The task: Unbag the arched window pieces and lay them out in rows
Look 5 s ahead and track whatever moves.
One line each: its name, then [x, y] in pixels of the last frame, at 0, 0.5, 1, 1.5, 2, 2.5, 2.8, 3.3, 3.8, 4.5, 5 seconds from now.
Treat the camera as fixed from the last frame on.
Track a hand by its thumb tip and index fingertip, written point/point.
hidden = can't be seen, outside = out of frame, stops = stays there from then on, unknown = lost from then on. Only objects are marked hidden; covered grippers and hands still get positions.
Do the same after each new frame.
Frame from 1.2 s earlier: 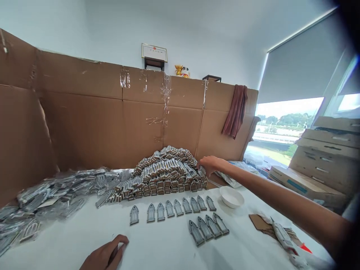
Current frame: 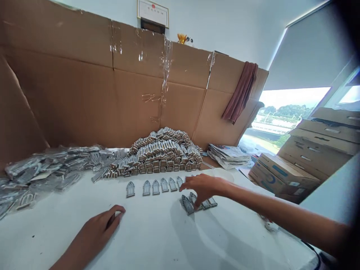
small stack of gray arched windows: [187, 205] [195, 200] [195, 199] [201, 195] [203, 198] [210, 193] [214, 194] [218, 191] [217, 191] [217, 196] [218, 197]
small stack of gray arched windows: [195, 201] [195, 201] [195, 201] [202, 201] [203, 202] [210, 197] [213, 198] hidden hidden hidden hidden
small stack of gray arched windows: [205, 202] [205, 202] [205, 202] [205, 202] [202, 215] [209, 209] [213, 208] hidden hidden hidden hidden
gray arched window piece: [203, 183] [203, 183] [203, 183] [203, 183] [203, 183] [203, 183] [203, 183] [203, 183] [203, 183] [210, 187] [211, 187]
right hand: [197, 208]/[181, 190] [201, 213]/[187, 196] [202, 214]/[189, 197] [207, 210]/[194, 193] [212, 213]/[197, 196] [218, 208]/[204, 191] [222, 207]/[207, 191] [225, 204]/[210, 190] [223, 205]/[208, 190] [223, 208]/[207, 194] [223, 210]/[209, 194]

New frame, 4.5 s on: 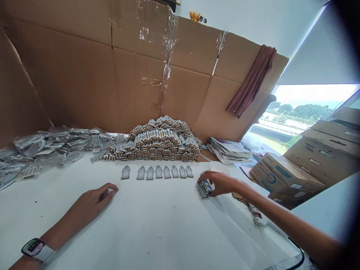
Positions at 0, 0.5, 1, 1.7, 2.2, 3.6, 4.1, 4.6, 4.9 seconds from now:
small stack of gray arched windows: [208, 185] [208, 186] [210, 187] [208, 185] [201, 188] stops

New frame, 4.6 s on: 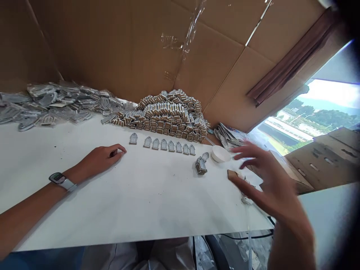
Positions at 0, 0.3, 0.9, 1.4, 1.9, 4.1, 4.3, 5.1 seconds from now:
small stack of gray arched windows: [201, 164] [201, 164] [198, 165] [200, 136] [191, 114] hidden hidden hidden
small stack of gray arched windows: [200, 170] [200, 170] [196, 169] [197, 138] hidden hidden hidden hidden
right hand: [221, 177]/[221, 150] [206, 178]/[195, 156] [202, 176]/[194, 163] [202, 146]/[194, 135] [190, 119]/[191, 114] unknown

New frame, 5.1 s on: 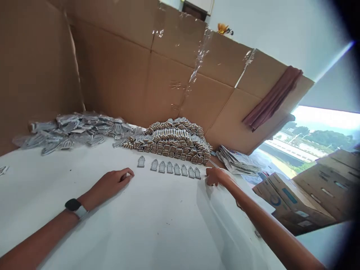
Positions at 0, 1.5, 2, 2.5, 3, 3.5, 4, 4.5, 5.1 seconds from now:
gray arched window piece: [208, 180] [198, 170] [198, 172] [193, 169] [193, 171] [187, 167] [184, 168] stops
gray arched window piece: [198, 173] [198, 173] [198, 173] [193, 171] [193, 172] [187, 168] hidden hidden hidden
right hand: [206, 182]/[208, 179] [200, 178]/[195, 168] [200, 179]/[194, 169] [195, 177]/[189, 167] [194, 179]/[188, 168] [189, 175]/[183, 165] [187, 178]/[181, 167] stops

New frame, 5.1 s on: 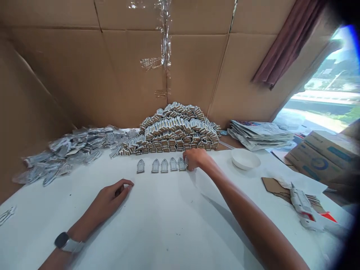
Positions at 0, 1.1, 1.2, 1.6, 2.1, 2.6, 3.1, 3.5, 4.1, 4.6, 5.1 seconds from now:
gray arched window piece: [186, 161] [187, 164] [187, 163] [188, 159] [181, 160] [181, 161] [178, 163] [190, 119] [188, 120] hidden hidden
gray arched window piece: [182, 164] [182, 164] [182, 164] [182, 164] [182, 164] [180, 165] [178, 166] [189, 121] hidden hidden hidden
left hand: [131, 187]/[133, 186] [118, 184]/[121, 183] [119, 184]/[121, 183] [120, 184]/[123, 183] [120, 185]/[125, 185] [120, 186]/[125, 186] [119, 185]/[124, 185] [118, 185]/[123, 187] stops
right hand: [195, 170]/[185, 160] [195, 170]/[184, 161] [195, 170]/[184, 161] [192, 167]/[185, 156] [185, 171]/[177, 160] [185, 173]/[177, 161] [184, 176]/[176, 163] [196, 130]/[186, 119] [189, 131]/[186, 122] [188, 127]/[176, 117] [172, 178]/[165, 163]

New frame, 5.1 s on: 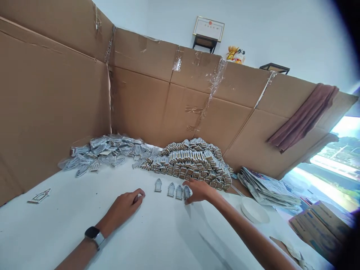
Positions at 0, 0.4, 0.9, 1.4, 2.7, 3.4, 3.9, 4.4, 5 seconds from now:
gray arched window piece: [187, 193] [185, 189] [182, 190] [175, 187] [159, 184] [182, 179] [204, 148] [199, 150] hidden
gray arched window piece: [179, 193] [179, 193] [180, 192] [173, 189] [157, 186] [181, 180] [204, 149] [199, 151] hidden
gray arched window piece: [171, 190] [171, 190] [171, 190] [172, 192] [157, 187] [180, 182] [203, 150] [198, 152] hidden
gray arched window piece: [158, 185] [158, 185] [158, 185] [158, 185] [156, 189] [180, 184] [202, 151] [197, 153] hidden
right hand: [188, 206]/[183, 188] [184, 200]/[182, 186] [180, 203]/[178, 187] [171, 198]/[171, 184] [159, 195]/[155, 182] [183, 192]/[175, 177] [204, 155]/[199, 146] [200, 158]/[196, 146] [202, 166]/[200, 160]

